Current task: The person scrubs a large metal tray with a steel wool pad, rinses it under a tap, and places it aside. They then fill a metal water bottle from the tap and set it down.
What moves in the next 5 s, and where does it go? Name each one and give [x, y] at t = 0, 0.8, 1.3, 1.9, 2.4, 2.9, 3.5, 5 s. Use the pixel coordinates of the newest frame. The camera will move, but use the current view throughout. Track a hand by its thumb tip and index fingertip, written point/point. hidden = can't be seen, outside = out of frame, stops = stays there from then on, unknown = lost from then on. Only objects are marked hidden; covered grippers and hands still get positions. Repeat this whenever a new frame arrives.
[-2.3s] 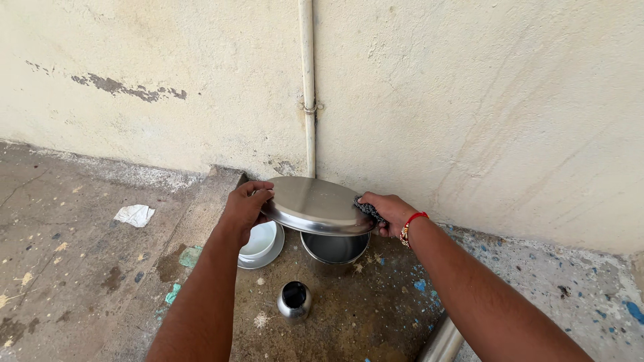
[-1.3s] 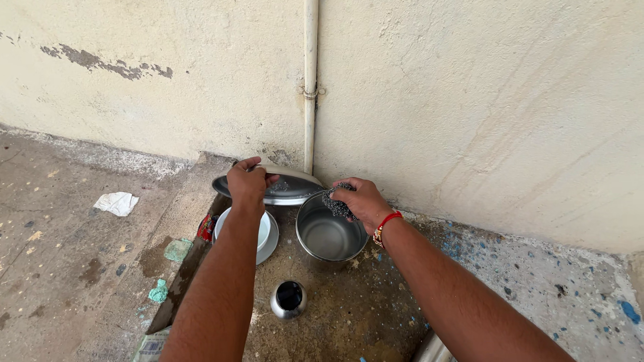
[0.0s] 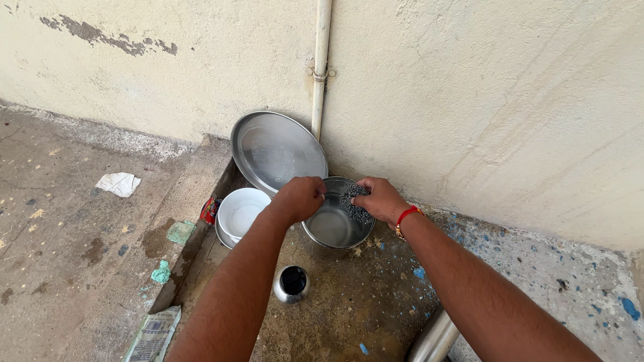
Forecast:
steel bottle with black loop cap: [292, 285] [294, 286] [299, 249] [373, 206] [387, 195] [389, 189] [391, 198] [393, 187]
left hand: [319, 199]/[321, 194] [301, 296]/[295, 266] [298, 228]/[292, 215] [349, 141]/[333, 148] [383, 126]/[344, 151] [353, 145]/[338, 137] [336, 178]/[342, 156] [361, 166]/[337, 175]
right hand: [352, 202]/[353, 188] [347, 216]/[345, 199] [369, 204]/[351, 205] [368, 243]/[386, 188] [385, 228]/[391, 184] [392, 225]/[404, 186] [389, 231]/[403, 190] [397, 225]/[406, 181]

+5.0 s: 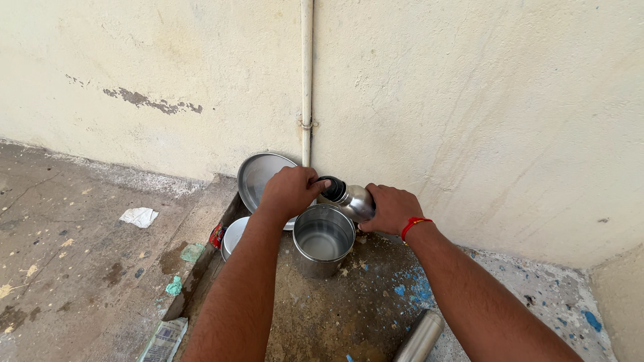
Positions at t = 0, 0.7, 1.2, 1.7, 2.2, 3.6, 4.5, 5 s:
steel wool pad: hidden hidden hidden hidden hidden hidden [354, 198] [323, 219]
steel bottle with black loop cap: [360, 205] [357, 206] [358, 200] [361, 200] [356, 198] [363, 184] [344, 167] [298, 205]
left hand: [329, 185]/[314, 193] [326, 178]/[318, 203] [322, 179]/[318, 197] [326, 168]/[312, 183] [319, 187]/[316, 187] [295, 169]/[304, 189] [332, 210]/[310, 175] [307, 216]/[284, 182]
right hand: [362, 233]/[370, 200] [362, 234]/[369, 202] [362, 226]/[369, 192] [365, 225]/[374, 193] [359, 225]/[370, 191] [353, 209]/[363, 168] [337, 157]/[343, 170] [291, 194]/[302, 193]

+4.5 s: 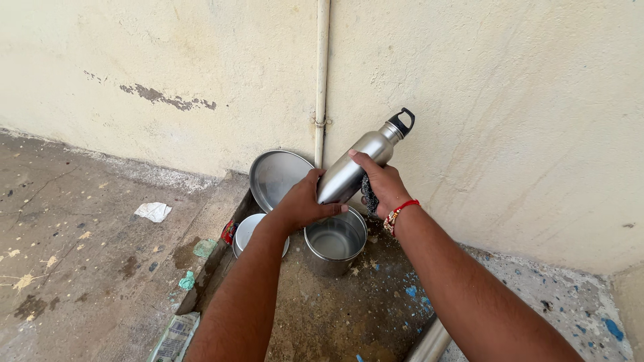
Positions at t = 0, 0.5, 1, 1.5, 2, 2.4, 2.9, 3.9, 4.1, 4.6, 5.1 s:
steel wool pad: [368, 196] [336, 217] [344, 228] [341, 213] [338, 199] [294, 192] [316, 199] [338, 239] [344, 258] [345, 286] [365, 253]
steel bottle with black loop cap: [358, 165] [311, 203] [299, 234] [292, 232] [293, 238] [305, 242] [317, 232] [317, 234] [302, 230] [297, 253] [301, 260]
left hand: [345, 208]/[323, 172] [320, 214]/[297, 180] [306, 226]/[288, 205] [292, 209]/[275, 203] [288, 202]/[283, 209] [282, 199]/[289, 203] [296, 186]/[300, 190] [328, 196]/[319, 189] [291, 190]/[284, 186] [265, 224]/[262, 221] [250, 237]/[259, 234]
right hand: [351, 155]/[357, 168] [305, 191]/[314, 191] [320, 193]/[323, 218] [336, 248]/[345, 246] [338, 191]/[324, 200] [290, 198]/[282, 186] [315, 205]/[311, 176] [307, 261]/[330, 220] [332, 259]/[341, 243] [355, 243]/[342, 251] [362, 237]/[343, 241]

